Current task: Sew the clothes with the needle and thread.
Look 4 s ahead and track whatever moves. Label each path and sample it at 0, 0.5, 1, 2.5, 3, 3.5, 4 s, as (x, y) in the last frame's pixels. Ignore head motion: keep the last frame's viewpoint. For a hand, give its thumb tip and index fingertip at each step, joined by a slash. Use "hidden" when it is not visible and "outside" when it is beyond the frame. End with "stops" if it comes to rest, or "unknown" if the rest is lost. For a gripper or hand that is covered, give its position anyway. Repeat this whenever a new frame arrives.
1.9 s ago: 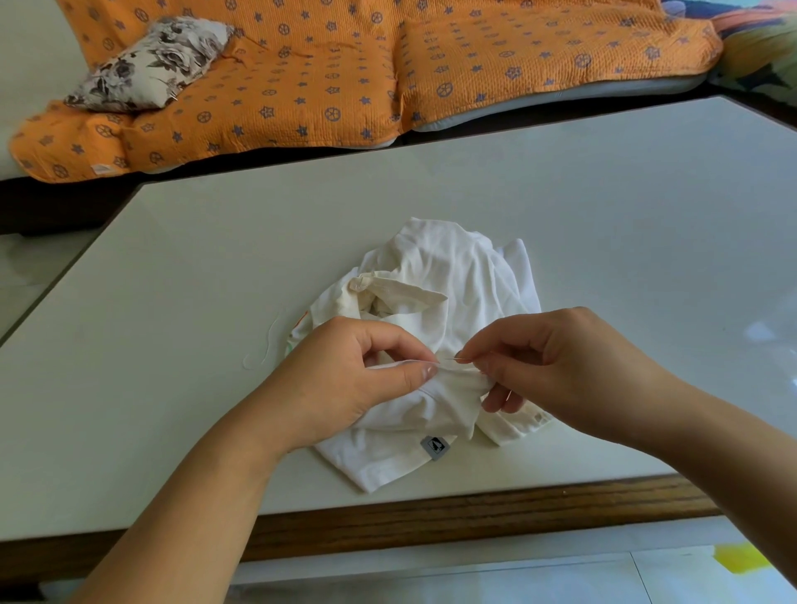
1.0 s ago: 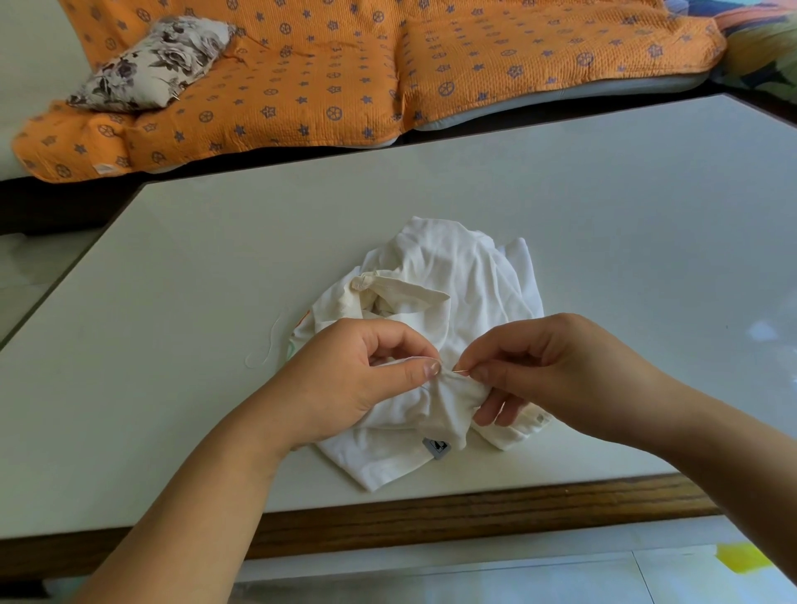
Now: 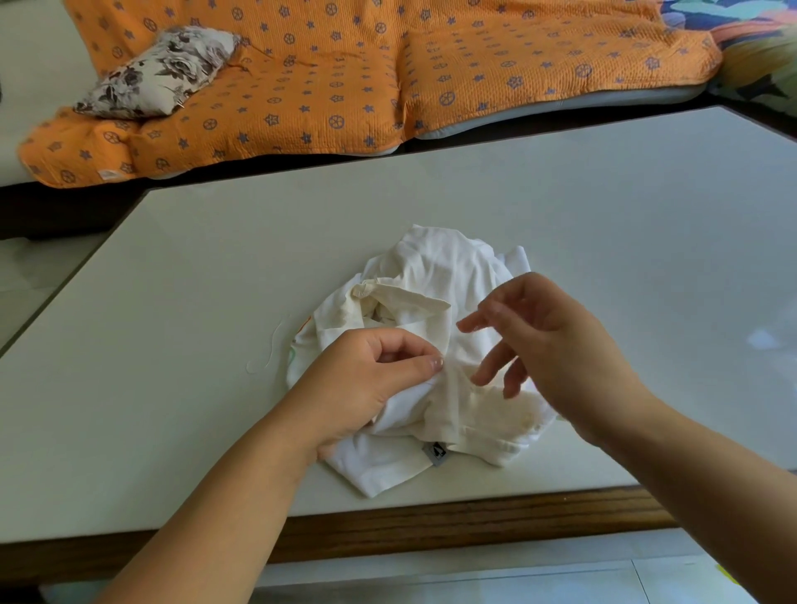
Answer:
sewing needle with white thread: (479, 308) (576, 247) (446, 347) (446, 351) (462, 348) (533, 258) (586, 229)
left hand: (439, 363)/(444, 363) (430, 357)/(439, 356) (425, 347)/(434, 347) (439, 357)/(444, 345) (453, 367)/(470, 364) (452, 371)/(458, 364) (460, 375)/(463, 365)
right hand: (493, 300)/(488, 313) (567, 253)/(560, 258) (458, 344)/(453, 360) (454, 354)/(452, 373) (465, 334)/(461, 347) (529, 257)/(508, 274) (581, 226)/(563, 233)

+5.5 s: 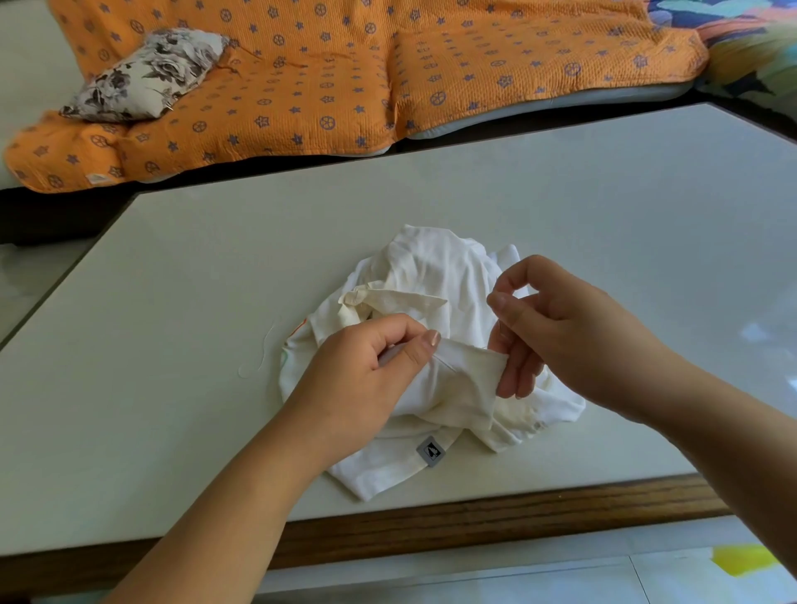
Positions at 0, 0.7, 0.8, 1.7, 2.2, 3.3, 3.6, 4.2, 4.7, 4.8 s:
sewing needle with white thread: (493, 296) (461, 330) (453, 336) (454, 352) (447, 343) (543, 263) (539, 255) (436, 352) stops
left hand: (437, 335)/(431, 373) (431, 341)/(440, 333) (429, 339)/(437, 334) (426, 343)/(436, 345) (445, 351)/(450, 350) (416, 340)/(419, 341) (418, 340)/(421, 340) (430, 335)/(424, 328) (419, 339)/(421, 334) (420, 343)/(422, 336)
right hand: (494, 298)/(497, 311) (477, 336)/(463, 340) (475, 342)/(460, 346) (473, 355)/(457, 357) (462, 356)/(453, 356) (552, 270)/(537, 267) (548, 261)/(531, 261) (444, 357)/(433, 372) (440, 363)/(432, 380) (440, 363)/(432, 381)

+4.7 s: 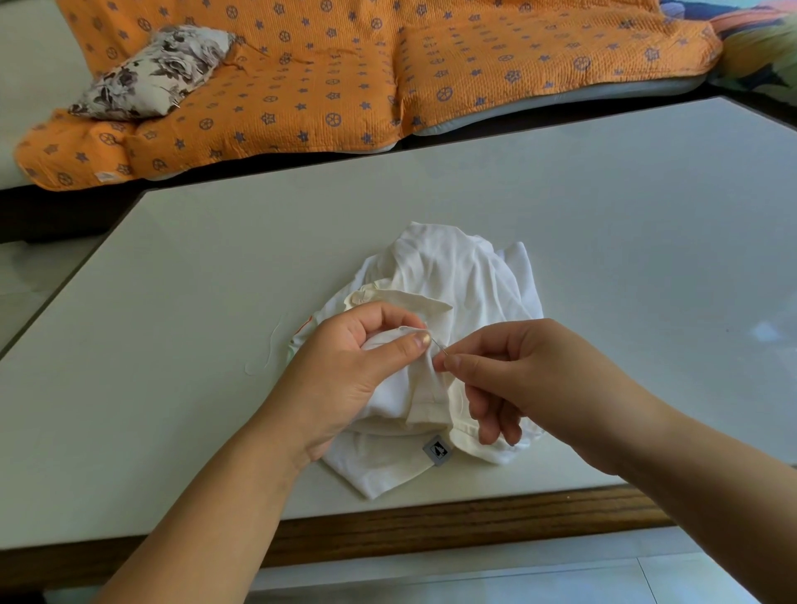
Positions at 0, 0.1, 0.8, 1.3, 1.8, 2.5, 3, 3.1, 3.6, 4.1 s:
sewing needle with white thread: (441, 352) (441, 353) (453, 343) (460, 348) (502, 291) (555, 235) (468, 329) (477, 319) (450, 355) (447, 359)
left hand: (426, 338)/(428, 333) (427, 342)/(429, 335) (447, 353)/(460, 343) (447, 362)/(464, 351) (454, 361)/(465, 354) (439, 359)/(454, 355) (435, 352)/(444, 349) (431, 354)/(438, 349) stops
right hand: (447, 362)/(439, 379) (447, 361)/(439, 380) (454, 349)/(460, 354) (465, 334)/(457, 348) (498, 295)/(489, 304) (547, 253)/(546, 249) (468, 329)/(469, 340) (476, 324)/(476, 333) (466, 358)/(449, 363) (459, 359)/(445, 366)

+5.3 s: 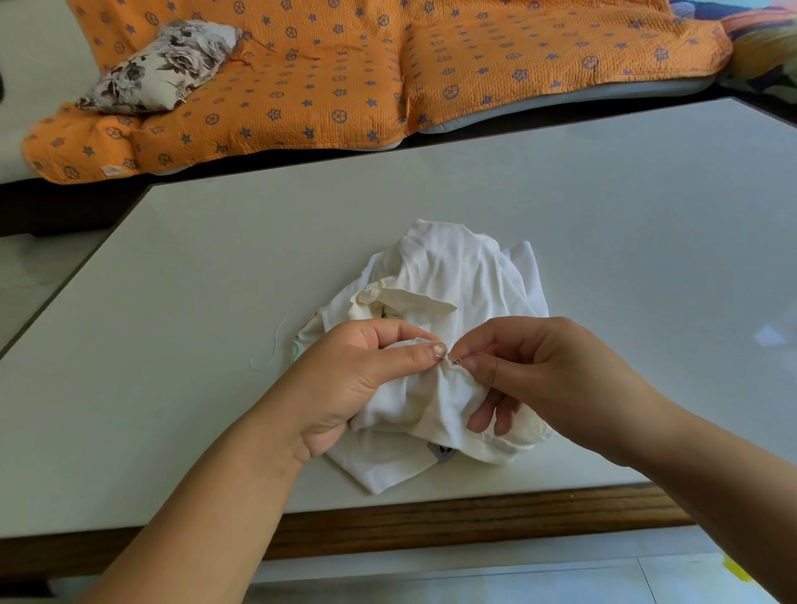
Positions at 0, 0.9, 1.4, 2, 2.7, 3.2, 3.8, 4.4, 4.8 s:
sewing needle with white thread: (452, 360) (457, 342) (540, 268) (480, 306) (443, 352) (449, 355) (451, 331) (499, 278) (548, 237)
left hand: (440, 358)/(449, 356) (456, 358)/(455, 358) (438, 347)/(445, 349) (449, 343)/(441, 339) (426, 337)/(433, 336) (449, 357)/(448, 351) (447, 357)/(461, 345) (454, 365)/(466, 354) (449, 361)/(460, 354)
right hand: (463, 358)/(452, 369) (471, 326)/(466, 337) (532, 277)/(534, 266) (481, 305)/(477, 313) (450, 362)/(446, 374) (456, 360)/(453, 376) (456, 342)/(452, 339) (504, 277)/(503, 288) (539, 249)/(535, 253)

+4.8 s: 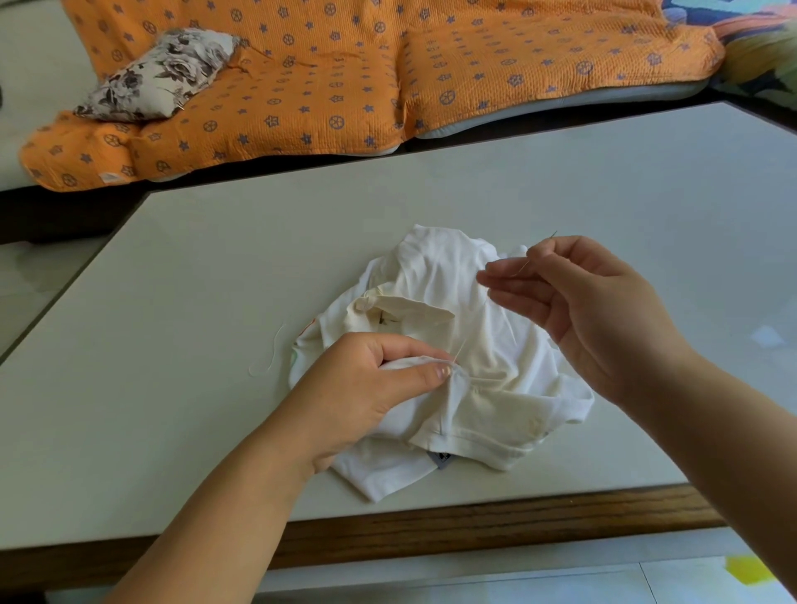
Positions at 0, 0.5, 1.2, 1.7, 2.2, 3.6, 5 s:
sewing needle with white thread: (544, 243) (494, 293) (440, 355) (441, 361) (438, 367) (443, 363) (571, 268)
left hand: (447, 367)/(458, 360) (442, 366)/(454, 359) (416, 357)/(423, 354) (413, 354)/(421, 351) (426, 356)/(427, 351) (427, 363)/(434, 361) (422, 352)/(425, 352)
right hand: (535, 254)/(531, 258) (492, 299)/(489, 314) (460, 358)/(439, 362) (455, 363)/(440, 367) (453, 367)/(441, 373) (448, 364)/(437, 376) (566, 275)/(560, 269)

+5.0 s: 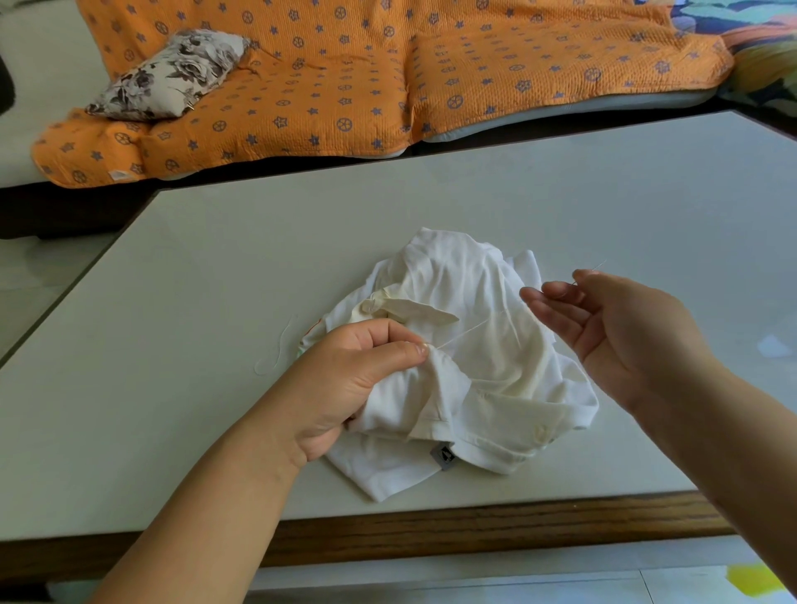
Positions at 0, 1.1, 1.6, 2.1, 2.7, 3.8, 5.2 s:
sewing needle with white thread: (578, 274) (438, 365) (435, 362) (441, 358) (456, 348) (563, 249) (457, 365)
left hand: (430, 353)/(432, 354) (428, 347)/(423, 343) (428, 350)/(424, 347) (434, 357)/(430, 357) (448, 373)/(459, 359) (451, 376)/(463, 369) (427, 353)/(425, 358)
right hand: (573, 280)/(567, 274) (444, 370)/(443, 388) (452, 373)/(434, 377) (449, 364)/(445, 378) (458, 352)/(455, 350) (543, 265)/(544, 260) (469, 368)/(455, 375)

